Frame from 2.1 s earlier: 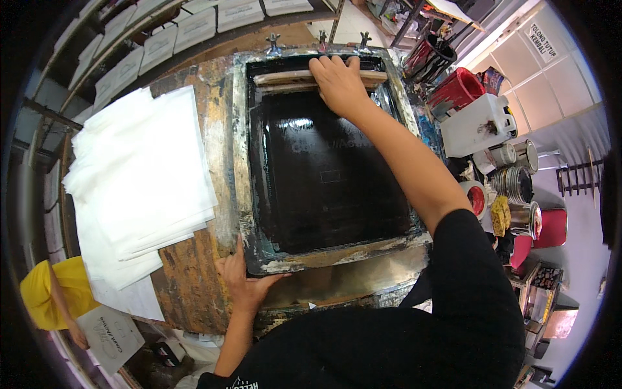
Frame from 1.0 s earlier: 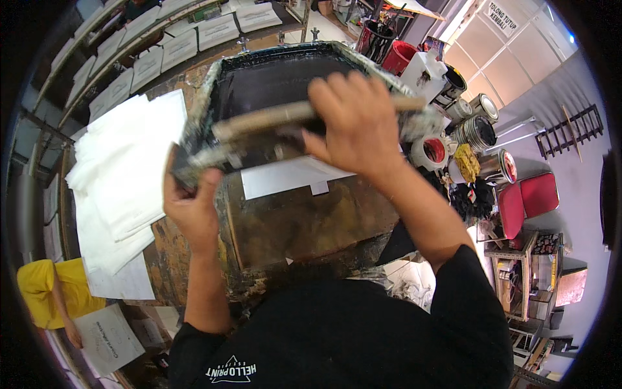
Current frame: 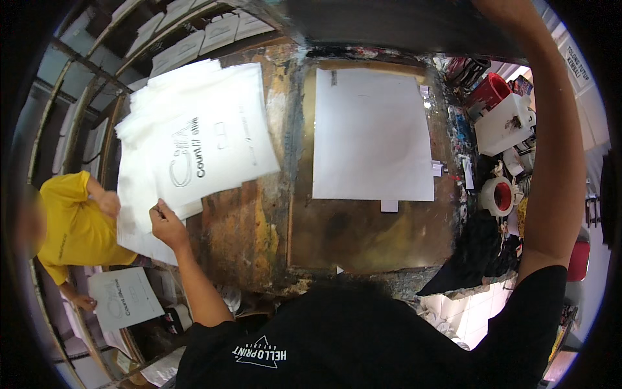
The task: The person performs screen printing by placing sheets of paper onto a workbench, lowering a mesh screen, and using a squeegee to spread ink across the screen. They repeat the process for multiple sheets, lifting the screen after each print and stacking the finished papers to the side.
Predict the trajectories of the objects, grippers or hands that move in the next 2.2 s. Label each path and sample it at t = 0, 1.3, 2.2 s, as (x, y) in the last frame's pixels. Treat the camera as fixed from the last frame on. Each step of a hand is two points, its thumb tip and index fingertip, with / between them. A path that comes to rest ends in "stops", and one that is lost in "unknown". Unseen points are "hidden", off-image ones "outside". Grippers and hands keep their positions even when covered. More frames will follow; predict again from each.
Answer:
ink-stained mesh screen frame: (398, 21) (386, 38) (373, 144)
white sheet: (209, 144) (157, 259) (157, 259)
left hand: (162, 198)/(161, 202) (413, 227)/(412, 178) (319, 239)/(282, 191)
right hand: outside outside (383, 100)/(375, 93)

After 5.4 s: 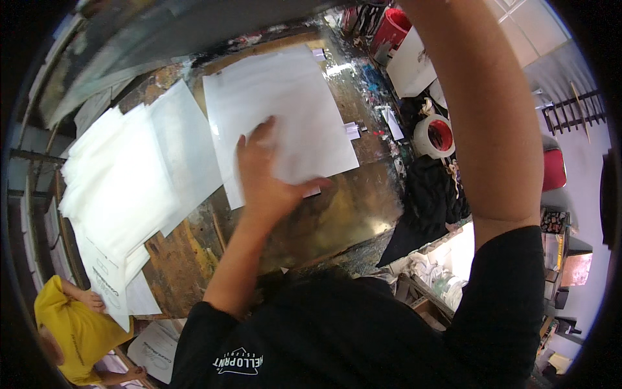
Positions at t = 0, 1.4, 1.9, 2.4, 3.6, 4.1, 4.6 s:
wooden squeegee: hidden (282, 127) (302, 180) hidden outside hidden hidden
ink-stained mesh screen frame: (185, 24) (278, 132) (275, 122) (199, 13) (189, 40) (190, 7) hidden
white sheet: (277, 122) hidden hidden (263, 124) (130, 245) (132, 337) (132, 337)
white sheet: (180, 156) (180, 156) (180, 156) (180, 156) (180, 156) (278, 121) (276, 127)
left hand: (312, 178)/(270, 123) (253, 238)/(213, 212) (240, 227)/(199, 202) (199, 77)/(197, 73) (144, 237)/(127, 236) (352, 205)/(326, 146) (340, 189)/(310, 136)
right hand: outside (287, 126)/(277, 118) (292, 192)/(292, 168) outside outside unknown

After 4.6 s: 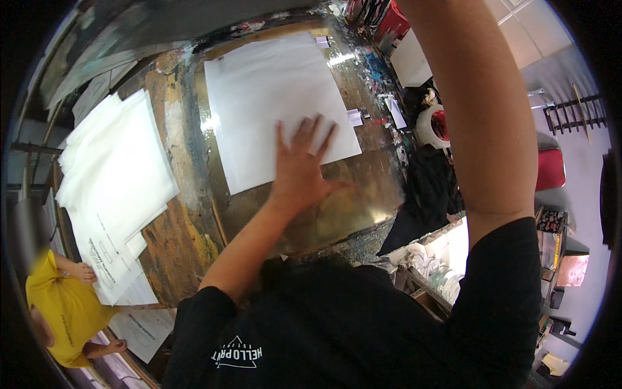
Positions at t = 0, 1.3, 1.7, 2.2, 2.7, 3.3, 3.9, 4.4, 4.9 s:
wooden squeegee: hidden (261, 43) (304, 144) outside outside outside hidden hidden (293, 119)
ink-stained mesh screen frame: hidden (284, 115) (278, 102) outside (202, 2) (193, 9) outside (197, 8) (268, 103)
white sheet: (280, 110) hidden hidden (274, 108) (269, 98) (116, 222) (102, 240) stops
left hand: (342, 175)/(313, 121) (256, 233)/(205, 200) (248, 218)/(200, 189) (206, 75)/(199, 72) (202, 65)/(198, 67) (100, 252)/(88, 267) (339, 194)/(316, 135) (355, 197)/(338, 136) (241, 215)/(194, 182)

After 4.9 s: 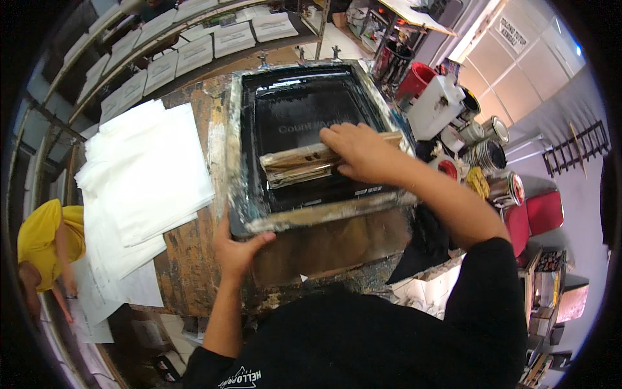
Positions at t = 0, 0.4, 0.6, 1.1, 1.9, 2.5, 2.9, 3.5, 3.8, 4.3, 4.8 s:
wooden squeegee: (328, 158) (300, 77) (304, 87) (311, 127) (339, 164) hidden hidden (310, 22) (295, 17) hidden hidden
ink-stained mesh screen frame: (311, 141) (311, 152) (313, 154) (311, 154) (316, 131) (305, 38) (276, 40) (287, 60) (283, 58) (297, 56) (315, 54)
white sheet: hidden hidden hidden hidden (304, 212) (315, 152) (246, 172) (135, 235) (123, 230) stops
white sheet: hidden hidden hidden hidden hidden hidden hidden hidden (151, 173) (315, 142) (324, 145)
left hand: (272, 233)/(232, 198) (282, 256)/(235, 214) (282, 256)/(236, 217) (279, 248)/(241, 214) (257, 203)/(218, 174) (265, 102)/(259, 99) (175, 172)/(175, 174) (170, 211)/(163, 207) (200, 174)/(196, 180) (348, 225)/(334, 175) (367, 225)/(356, 175)
right hand: (340, 161)/(324, 133) (304, 74)/(298, 67) (307, 85)/(299, 77) (316, 129)/(308, 118) (338, 177)/(336, 152) outside/(342, 11) outside/(334, 5) (321, 18)/(339, 2) (295, 5)/(339, 29) unknown

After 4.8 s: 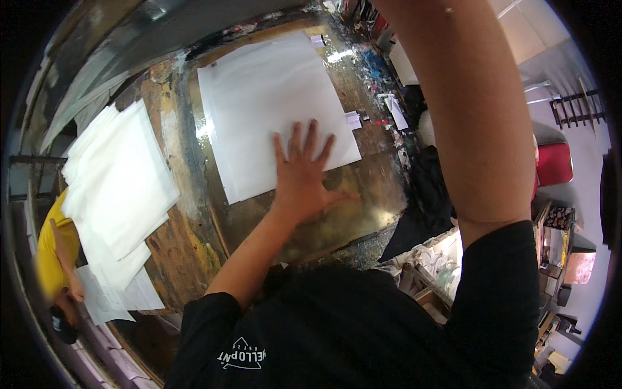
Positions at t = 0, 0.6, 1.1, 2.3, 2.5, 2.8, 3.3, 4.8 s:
wooden squeegee: hidden (296, 143) (273, 105) outside hidden hidden hidden hidden
ink-stained mesh screen frame: (165, 24) (262, 117) (277, 118) (163, 31) outside outside (150, 53) (169, 26)
white sheet: (275, 115) hidden hidden (206, 136) (264, 111) (234, 95) (130, 237) (87, 267)
left hand: (351, 196)/(331, 137) (244, 223)/(202, 198) (255, 238)/(210, 208) (162, 102)/(150, 92) (213, 74)/(205, 71) (183, 85)/(181, 92) (112, 268)/(114, 273) (368, 201)/(345, 137)

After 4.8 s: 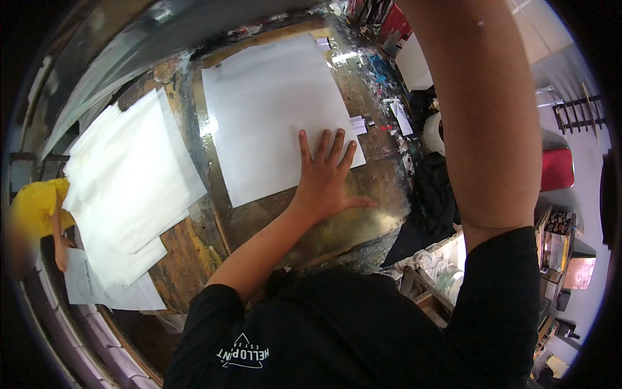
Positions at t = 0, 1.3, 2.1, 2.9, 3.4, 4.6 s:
wooden squeegee: hidden (264, 65) (305, 179) hidden hidden hidden
ink-stained mesh screen frame: (175, 29) (284, 128) (264, 122) (159, 3) (143, 54) (152, 40)
white sheet: (280, 117) hidden hidden (270, 112) (139, 211) (114, 257)
left hand: (371, 206)/(350, 142) (261, 241)/(214, 212) (237, 224)/(186, 196) (192, 91)/(190, 92) (115, 255)/(107, 262) (367, 199)/(347, 138)

